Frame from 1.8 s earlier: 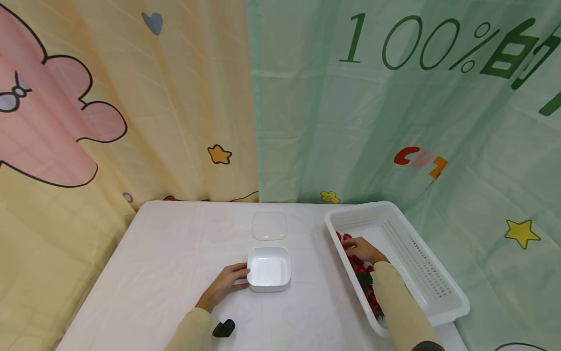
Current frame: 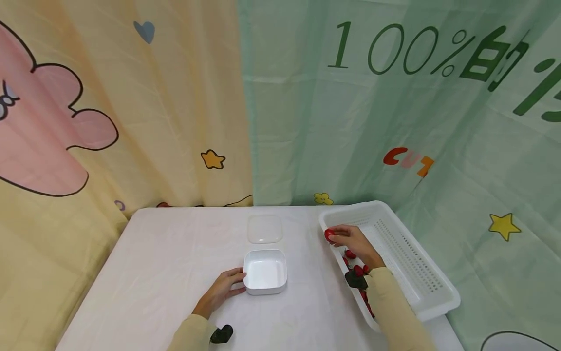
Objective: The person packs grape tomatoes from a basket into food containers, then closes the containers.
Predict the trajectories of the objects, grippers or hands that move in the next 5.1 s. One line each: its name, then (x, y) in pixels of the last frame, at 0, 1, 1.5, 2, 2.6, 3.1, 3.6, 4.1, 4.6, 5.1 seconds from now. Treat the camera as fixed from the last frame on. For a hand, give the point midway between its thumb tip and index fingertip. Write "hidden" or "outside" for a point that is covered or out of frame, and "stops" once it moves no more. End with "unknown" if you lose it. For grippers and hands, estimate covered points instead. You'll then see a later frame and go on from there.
red grape tomato: (330, 234) (289, 245) (270, 258) (260, 267) (254, 285) stops
right hand: (328, 234) (286, 247) (266, 259) (256, 270) (254, 276) (267, 261) (286, 245) (309, 234) (331, 232) (341, 240)

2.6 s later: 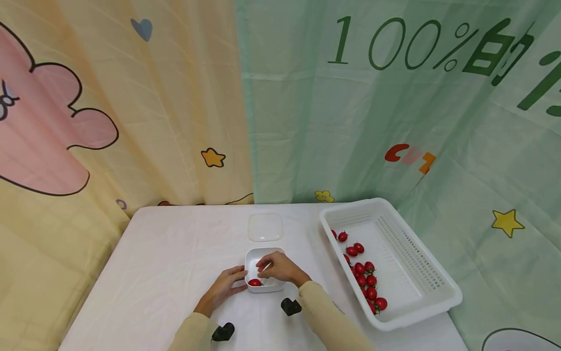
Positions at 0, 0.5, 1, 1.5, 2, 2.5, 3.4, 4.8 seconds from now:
red grape tomato: (347, 258) (347, 258) (347, 258) hidden hidden hidden (348, 256) (344, 246)
right hand: (255, 274) (268, 259) (287, 244) (310, 232) (332, 229) (342, 237) (342, 254) (341, 248)

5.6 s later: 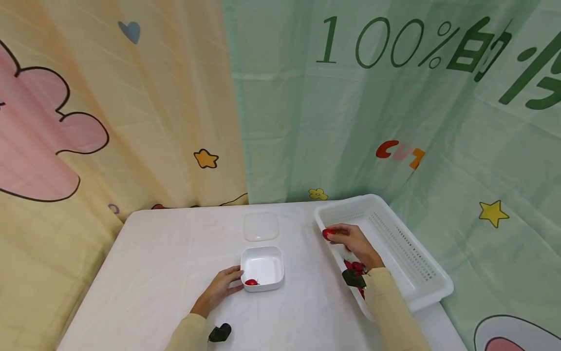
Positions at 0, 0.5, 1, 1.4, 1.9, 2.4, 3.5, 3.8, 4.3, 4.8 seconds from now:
red grape tomato: (328, 234) (306, 239) (282, 249) (272, 258) (265, 268) (262, 276) (260, 267) stops
right hand: (326, 233) (303, 240) (279, 250) (270, 258) (262, 269) (259, 278) (273, 261) (285, 251) (308, 238) (328, 235)

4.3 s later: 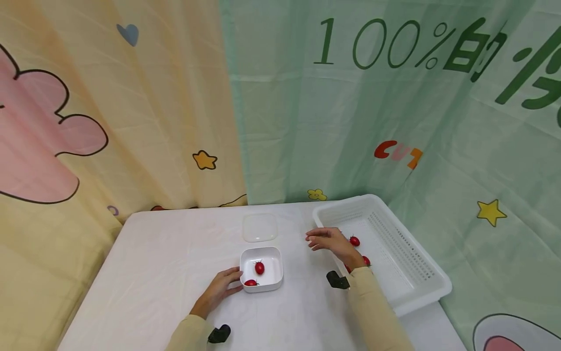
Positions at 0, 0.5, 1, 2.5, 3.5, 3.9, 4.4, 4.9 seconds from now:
red grape tomato: (356, 267) (356, 267) (356, 267) (348, 263) (343, 257) (342, 254) (338, 250) (326, 248)
right hand: (306, 238) (326, 235) (343, 244) (339, 268) (339, 257) (339, 253) (336, 248) (324, 246)

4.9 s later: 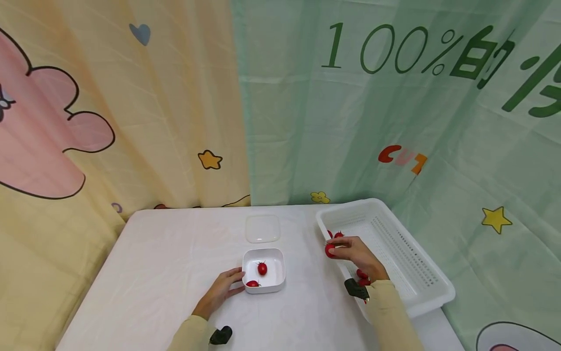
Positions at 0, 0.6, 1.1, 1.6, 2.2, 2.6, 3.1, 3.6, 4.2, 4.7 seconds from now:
red grape tomato: (330, 251) (313, 252) (298, 256) (284, 261) (276, 266) (266, 280) stops
right hand: (327, 248) (310, 250) (295, 254) (281, 260) (273, 264) (273, 264) (282, 256) (299, 246) (323, 240) (340, 246)

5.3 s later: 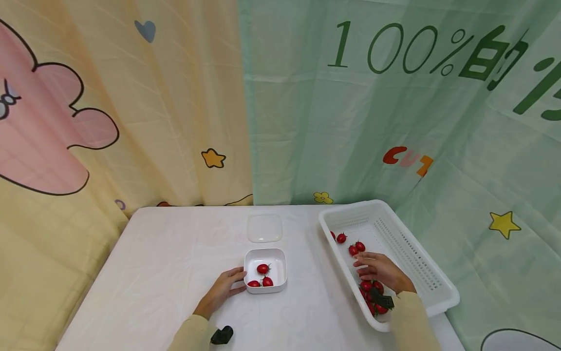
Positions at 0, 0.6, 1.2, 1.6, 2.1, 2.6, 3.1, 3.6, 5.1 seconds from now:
red grape tomato: (366, 286) hidden hidden (364, 286) (363, 285) (356, 277) (353, 270) (349, 258) (309, 246)
right hand: (356, 260) (360, 275) (359, 281) (355, 287) (353, 289) (350, 284) (348, 272) (344, 257) (304, 248)

